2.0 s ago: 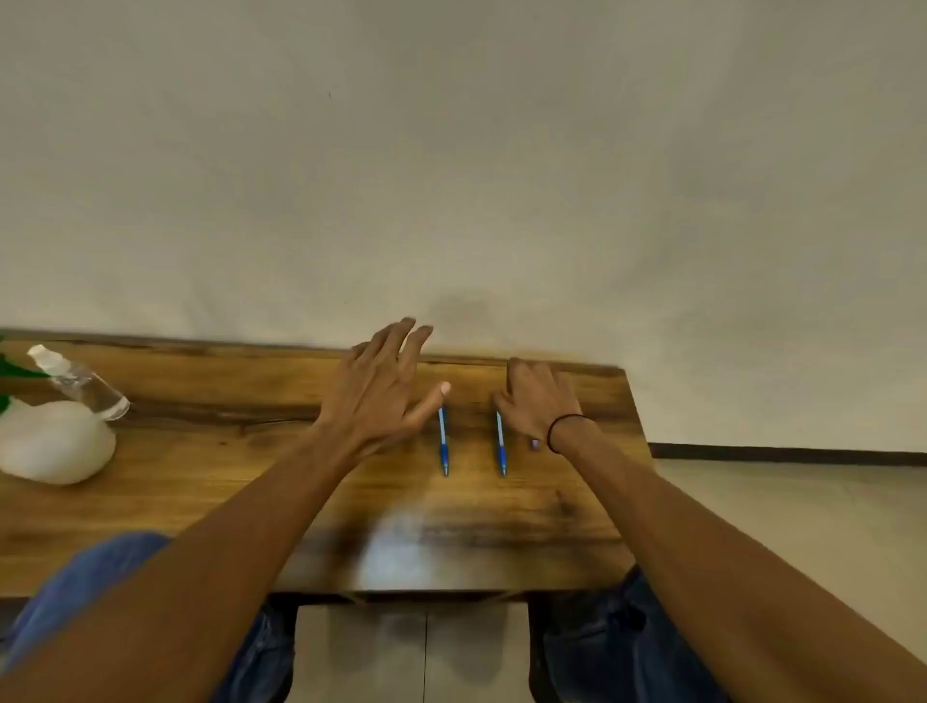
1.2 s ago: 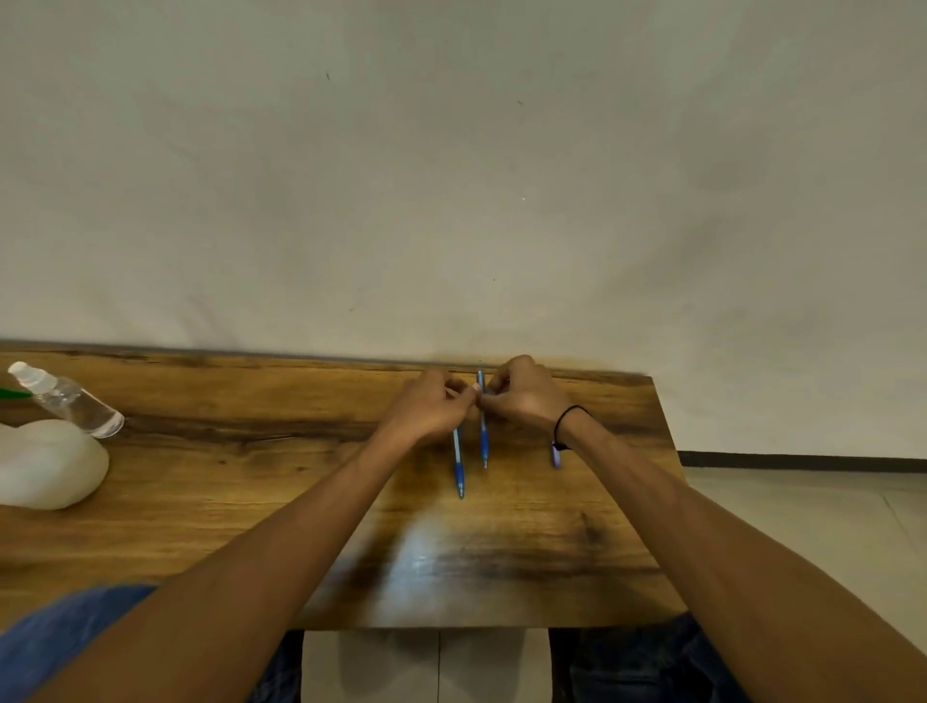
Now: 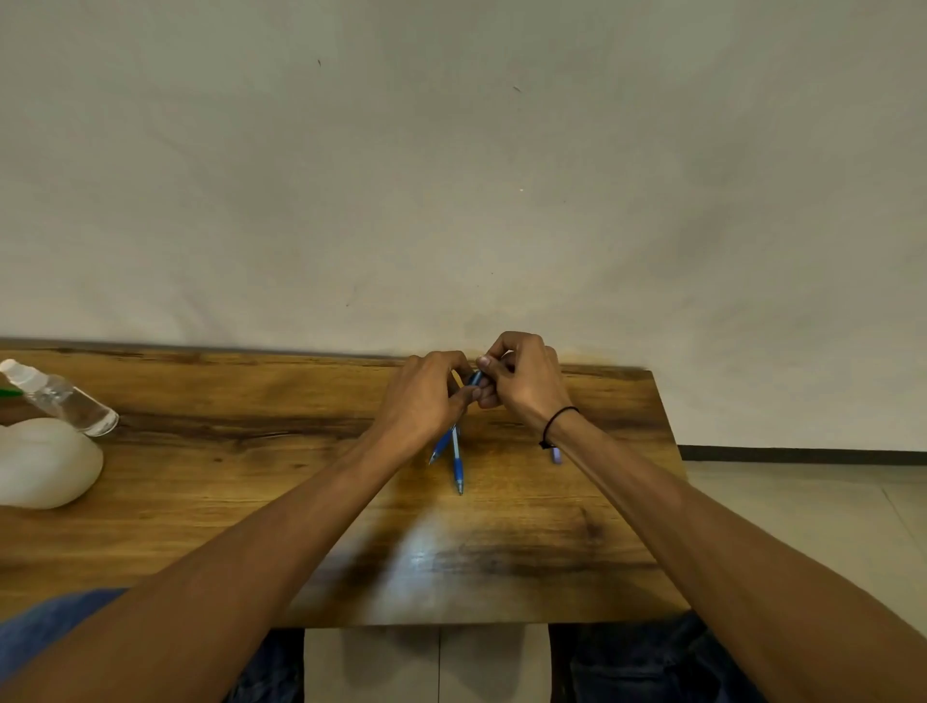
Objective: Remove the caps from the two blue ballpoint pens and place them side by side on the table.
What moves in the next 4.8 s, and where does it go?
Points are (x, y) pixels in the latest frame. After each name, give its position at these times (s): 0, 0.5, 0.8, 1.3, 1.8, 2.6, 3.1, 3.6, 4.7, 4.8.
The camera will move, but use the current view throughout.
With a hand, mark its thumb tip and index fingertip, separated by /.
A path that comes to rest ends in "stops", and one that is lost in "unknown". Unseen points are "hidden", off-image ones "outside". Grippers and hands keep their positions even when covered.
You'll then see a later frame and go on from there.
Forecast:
blue mechanical pencil: (455, 417) (453, 422) (444, 411) (446, 414) (456, 426) (429, 442) (427, 454) stops
translucent purple lead case: (556, 451) (556, 451) (556, 451) (556, 451) (556, 451) (556, 451) (556, 451) (550, 437) (534, 393) (537, 392)
small clear pencil end cap: hidden (484, 369) hidden hidden hidden hidden (508, 408) stops
tiny pencil eraser plug: hidden hidden hidden hidden (483, 380) (509, 409) (516, 421) stops
left hand: (479, 388)/(471, 377) (476, 390)/(469, 378) (466, 373)/(457, 368) (467, 380)/(458, 371) (480, 392)/(470, 383) (448, 402)/(437, 400) (439, 418)/(425, 404) (445, 394)/(425, 397) (501, 413)/(494, 416) (509, 439)/(501, 442)
right hand: (484, 357)/(489, 368) (493, 355)/(495, 363) (517, 386)/(513, 389) (509, 408)/(513, 400) (489, 377)/(488, 378) (522, 411)/(526, 423) (512, 408)/(529, 415) (541, 423)/(556, 425) (512, 379)/(529, 391) (515, 378)/(531, 386)

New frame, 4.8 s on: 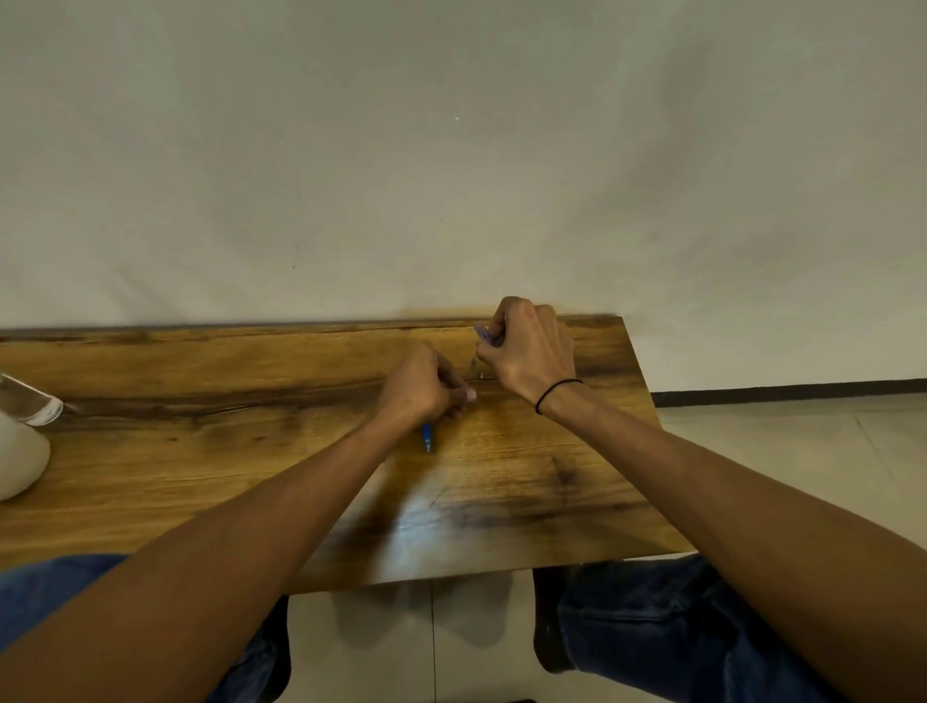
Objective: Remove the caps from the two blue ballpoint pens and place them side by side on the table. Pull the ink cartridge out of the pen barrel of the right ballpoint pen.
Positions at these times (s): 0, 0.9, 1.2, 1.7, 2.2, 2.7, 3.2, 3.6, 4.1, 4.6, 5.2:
translucent purple lead case: (487, 336) (442, 320) (426, 323) (421, 325) (418, 323) (419, 322) (460, 276) (459, 269) (458, 267) (443, 263) (401, 271)
left hand: (475, 394)/(467, 397) (345, 280)/(453, 281) (338, 278)/(450, 275) (338, 274)/(448, 275) (334, 272)/(446, 272) (334, 270)/(446, 268) (410, 268)/(421, 273) (428, 285)/(432, 276) (437, 287)/(439, 272) (325, 231)/(400, 242) (299, 233)/(403, 233)
right hand: (475, 330)/(492, 337) (459, 322)/(454, 302) (456, 322)/(443, 305) (454, 315)/(435, 299) (451, 314)/(430, 295) (455, 317)/(433, 305) (470, 284)/(472, 274) (465, 280)/(467, 267) (464, 277)/(466, 252) (455, 277)/(451, 255) (441, 280)/(411, 260)

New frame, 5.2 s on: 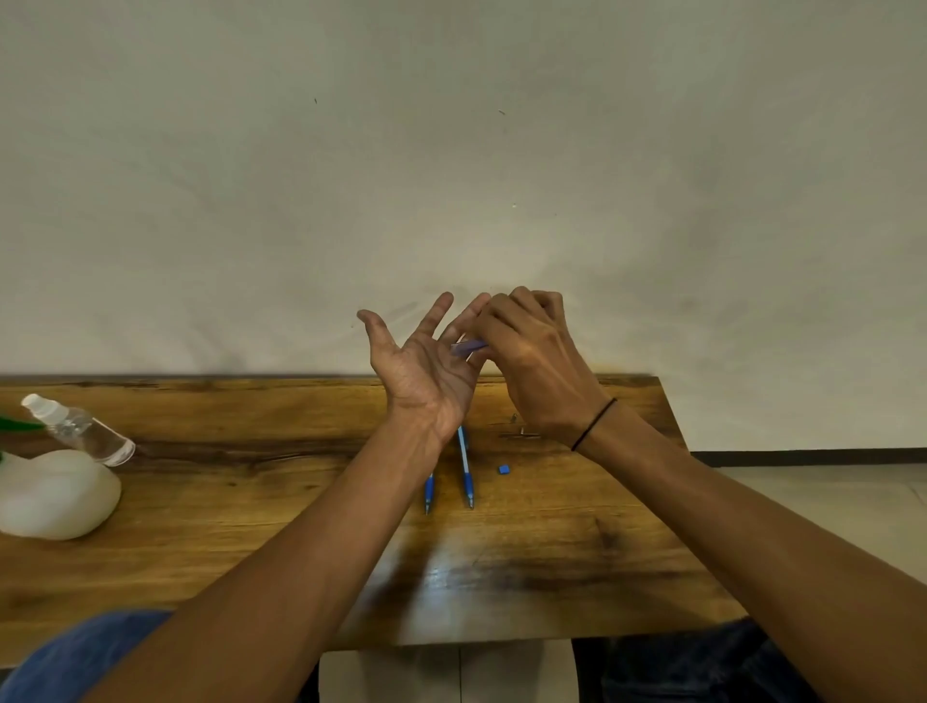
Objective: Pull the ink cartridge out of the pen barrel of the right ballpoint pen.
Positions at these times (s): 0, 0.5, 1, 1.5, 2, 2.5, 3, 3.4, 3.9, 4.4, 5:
translucent purple lead case: (472, 346) (471, 354) (475, 353) (473, 353) (515, 320) (517, 320) (481, 337) (473, 343) (476, 342) (530, 306) (522, 314)
left hand: (370, 303)/(456, 301) (371, 303)/(458, 301) (372, 304)/(458, 303) (369, 305)/(455, 298) (453, 312)/(466, 317) (474, 317)/(476, 306) (362, 299)/(445, 290) (360, 301)/(446, 294) (375, 289)/(450, 288) (469, 296)/(473, 301) (481, 305)/(481, 302)
right hand: (492, 345)/(466, 327) (501, 348)/(472, 337) (507, 352)/(470, 324) (516, 356)/(472, 336) (511, 327)/(512, 309) (506, 323)/(511, 307) (497, 332)/(474, 307) (506, 332)/(465, 325) (507, 342)/(475, 334) (530, 313)/(522, 297) (523, 323)/(514, 305)

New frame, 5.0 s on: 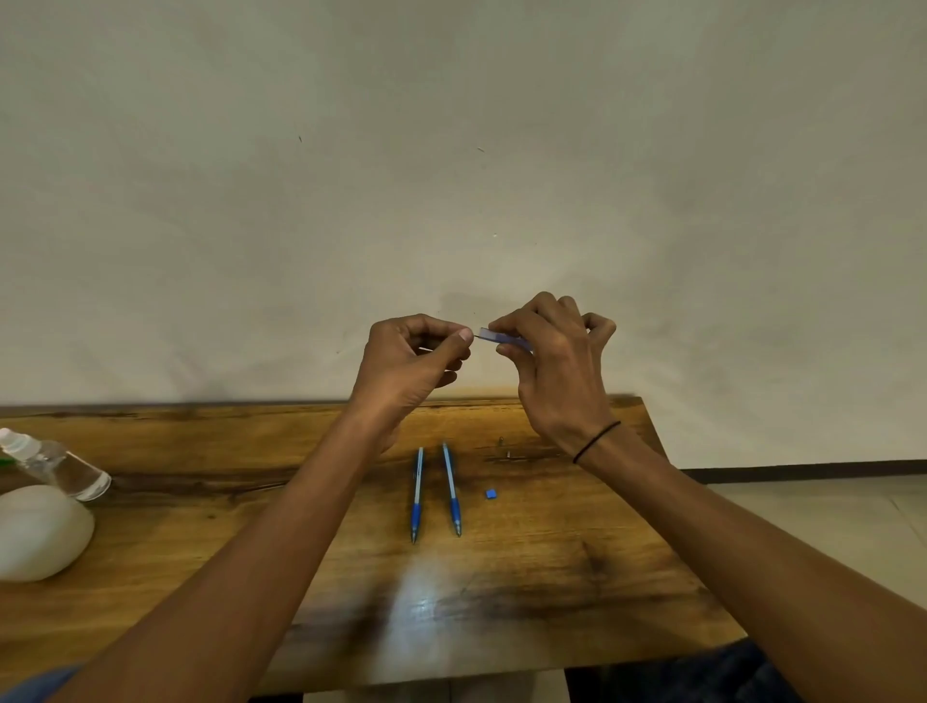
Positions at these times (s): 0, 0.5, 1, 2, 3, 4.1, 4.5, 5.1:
translucent purple lead case: (505, 339) (511, 338) (476, 354) (413, 370) (431, 374) (448, 389) (448, 394) (452, 406)
small blue case cap: (491, 493) (491, 493) (491, 493) (491, 493) hidden hidden hidden (464, 402)
thin pencil lead: (475, 335) (465, 332) (427, 316) (411, 319) (432, 322) (441, 335) (438, 336) (450, 350)
left hand: (465, 331)/(465, 328) (438, 325)/(440, 326) (404, 334)/(409, 334) (392, 341)/(395, 342) (409, 340)/(409, 341) (411, 348)/(410, 352) (411, 347)/(408, 350) (422, 358)/(420, 359)
right hand: (508, 348)/(498, 330) (513, 344)/(504, 329) (464, 350)/(484, 340) (494, 454)/(489, 449) (464, 434)/(464, 434) (460, 374)/(471, 348) (463, 387)/(475, 363) (469, 404)/(463, 394)

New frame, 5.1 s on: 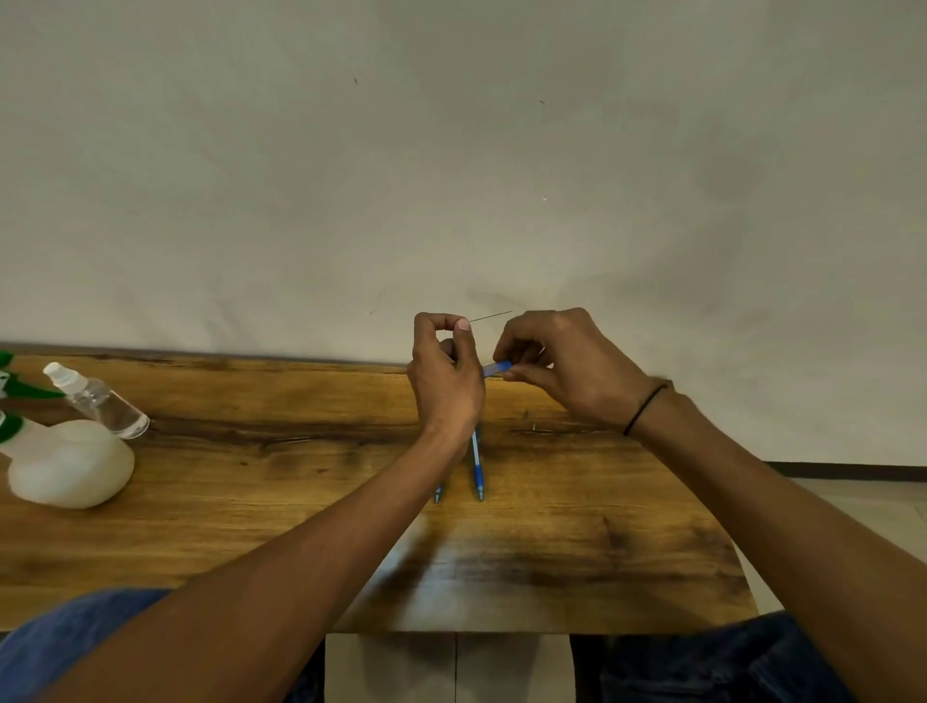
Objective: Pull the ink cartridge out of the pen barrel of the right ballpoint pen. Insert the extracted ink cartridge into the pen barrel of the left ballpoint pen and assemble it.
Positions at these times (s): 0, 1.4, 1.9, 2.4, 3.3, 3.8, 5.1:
blue mechanical pencil: (437, 494) (437, 494) (455, 456) (465, 432) (485, 405) (483, 407) (478, 399)
translucent purple lead case: (490, 371) (517, 430) stops
small blue case cap: (504, 367) (535, 444) stops
left hand: (460, 321)/(458, 323) (476, 380)/(473, 376) (462, 402)/(435, 400) (460, 415)/(442, 417) (470, 398)/(465, 389) stops
right hand: (506, 371)/(501, 361) (488, 407)/(490, 401) (497, 391)/(497, 390) (494, 370)/(497, 369) (480, 354)/(482, 355) (478, 360)/(478, 359) (536, 425)/(541, 410)

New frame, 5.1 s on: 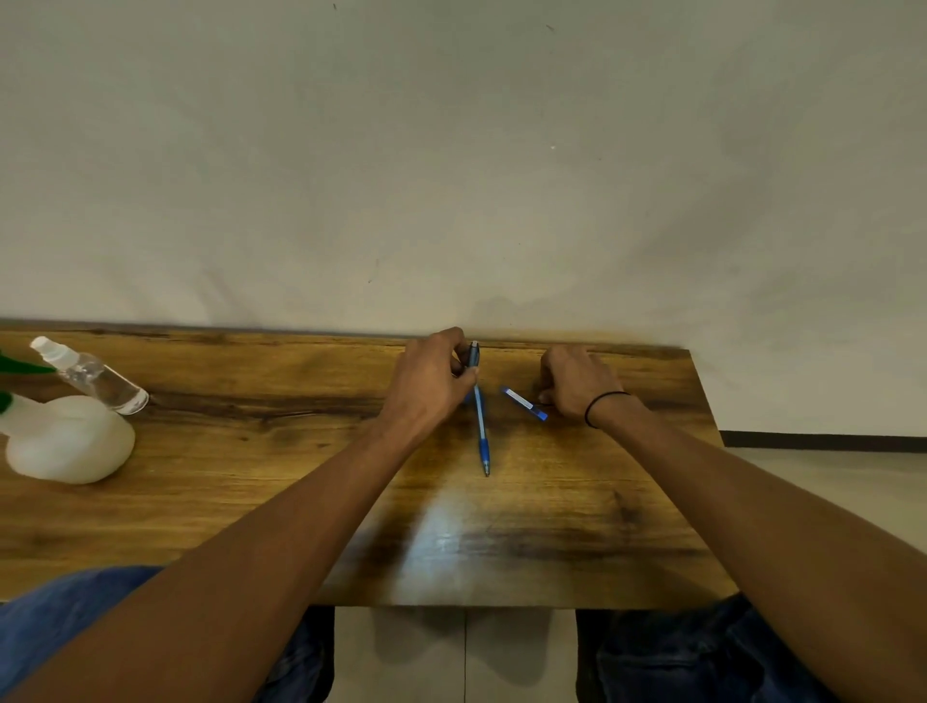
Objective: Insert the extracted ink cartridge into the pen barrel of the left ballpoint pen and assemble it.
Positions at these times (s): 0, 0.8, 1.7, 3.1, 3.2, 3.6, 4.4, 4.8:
blue mechanical pencil: (472, 367) (474, 366) (471, 373) (472, 373) (471, 371) (473, 370) (469, 375) (471, 295)
small clear pencil end cap: hidden hidden hidden hidden hidden (486, 346) (475, 357) (493, 253)
left hand: (475, 368)/(469, 354) (478, 367)/(471, 354) (472, 377)/(466, 369) (473, 379)/(466, 370) (473, 378)/(464, 368) (479, 376)/(468, 366) (476, 378)/(467, 369) (485, 302)/(475, 293)
right hand: (544, 397)/(549, 382) (487, 329)/(489, 330) (491, 342)/(494, 344) (535, 389)/(528, 385) (536, 383)/(530, 386) (496, 344)/(491, 343) (473, 349)/(474, 351) (482, 266)/(490, 265)

